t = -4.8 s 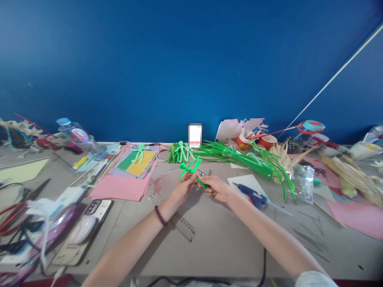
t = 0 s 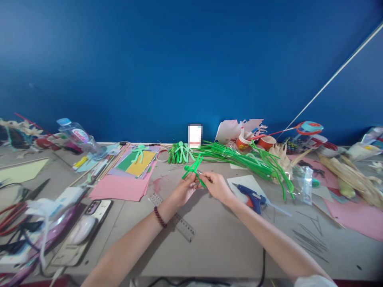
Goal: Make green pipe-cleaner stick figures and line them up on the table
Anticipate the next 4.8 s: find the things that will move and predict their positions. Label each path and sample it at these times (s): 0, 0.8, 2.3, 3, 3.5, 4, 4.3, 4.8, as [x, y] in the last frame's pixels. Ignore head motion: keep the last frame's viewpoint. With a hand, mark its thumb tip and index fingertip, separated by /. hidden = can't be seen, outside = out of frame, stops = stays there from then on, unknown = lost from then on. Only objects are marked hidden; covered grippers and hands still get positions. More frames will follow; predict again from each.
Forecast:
right hand: [200, 176]/[200, 184] [197, 182]/[200, 188] [202, 179]/[201, 180] [195, 183]/[198, 189] [200, 180]/[198, 183] [196, 183]/[198, 188] [205, 178]/[202, 180] [199, 178]/[199, 184]

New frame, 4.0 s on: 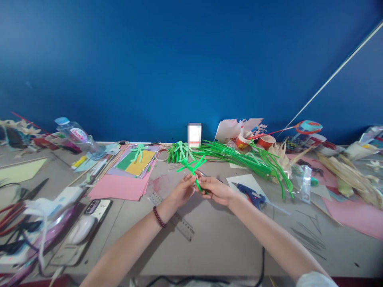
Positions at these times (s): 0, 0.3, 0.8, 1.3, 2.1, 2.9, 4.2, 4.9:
right hand: [196, 182]/[198, 187] [204, 177]/[202, 179] [198, 177]/[199, 183] [199, 177]/[200, 182] [198, 184]/[199, 188] [198, 177]/[200, 186] [199, 181]/[201, 186] [199, 177]/[200, 184]

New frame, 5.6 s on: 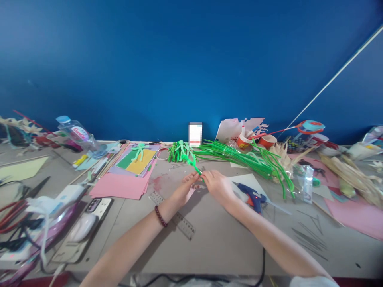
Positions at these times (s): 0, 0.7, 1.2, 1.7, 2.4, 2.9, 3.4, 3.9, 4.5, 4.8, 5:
right hand: [204, 177]/[202, 179] [197, 181]/[200, 187] [202, 180]/[203, 182] [198, 178]/[202, 186] unknown

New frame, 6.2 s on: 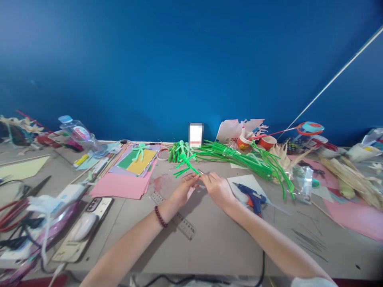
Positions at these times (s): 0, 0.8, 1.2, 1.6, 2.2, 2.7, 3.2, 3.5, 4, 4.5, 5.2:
left hand: [200, 177]/[199, 177] [200, 177]/[201, 177] [200, 177]/[198, 178] [199, 181]/[201, 180] [199, 176]/[199, 178] [197, 181]/[198, 186] [200, 178]/[200, 180] [199, 178]/[201, 178] [199, 175]/[198, 177] [200, 177]/[200, 178] [198, 175]/[197, 176]
right hand: [203, 179]/[202, 179] [199, 178]/[202, 186] [202, 179]/[202, 181] [199, 183]/[200, 188] [201, 180]/[202, 182] [198, 185]/[199, 187] [202, 180]/[203, 184] [199, 178]/[201, 185] [201, 176]/[202, 183] stops

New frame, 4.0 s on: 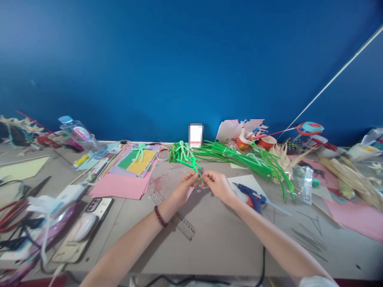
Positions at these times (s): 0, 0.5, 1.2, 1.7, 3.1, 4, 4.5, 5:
green pipe-cleaner stick figure: [193, 167] [191, 167] [189, 169] [191, 169] [190, 169] [187, 172] [187, 170] [189, 168]

